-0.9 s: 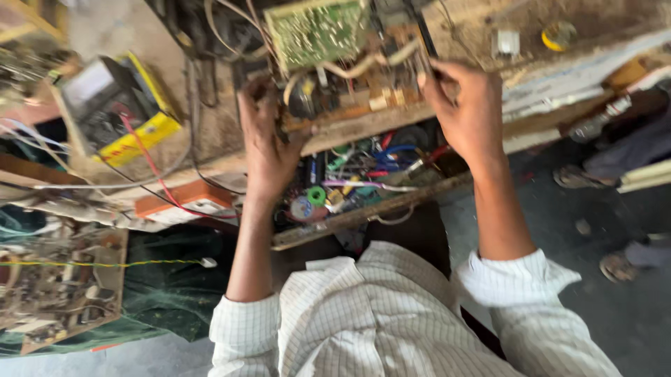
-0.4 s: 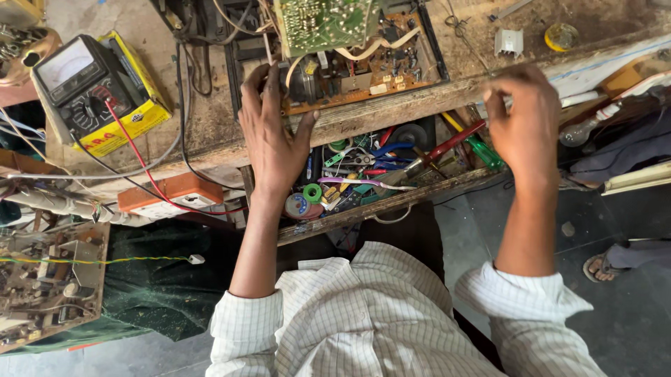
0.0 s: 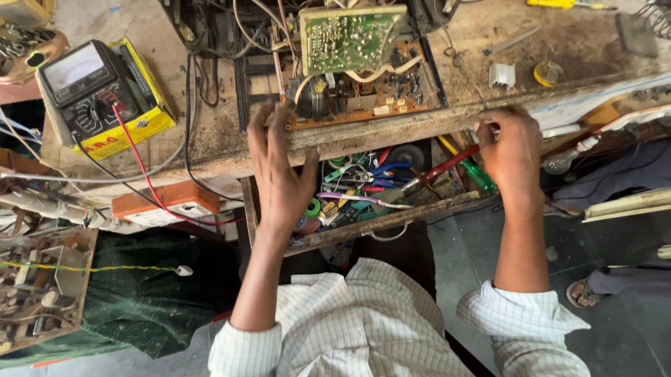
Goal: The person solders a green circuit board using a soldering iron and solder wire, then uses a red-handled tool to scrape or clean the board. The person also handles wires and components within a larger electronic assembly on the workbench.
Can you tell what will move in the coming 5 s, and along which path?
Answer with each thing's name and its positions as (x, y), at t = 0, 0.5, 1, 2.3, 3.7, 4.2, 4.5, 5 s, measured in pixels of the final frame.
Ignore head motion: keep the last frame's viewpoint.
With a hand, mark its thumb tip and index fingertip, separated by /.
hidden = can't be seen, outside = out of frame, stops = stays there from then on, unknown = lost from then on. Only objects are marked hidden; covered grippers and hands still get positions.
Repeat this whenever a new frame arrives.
left hand: (314, 150)/(284, 103) (315, 162)/(293, 121) (318, 163)/(297, 122) (309, 159)/(298, 134) (308, 158)/(300, 137) (308, 156)/(299, 139) (306, 154)/(297, 136) (309, 157)/(299, 141)
right hand: (480, 125)/(480, 114) (437, 92)/(441, 86) (390, 91)/(387, 80) (401, 86)/(393, 85) unknown

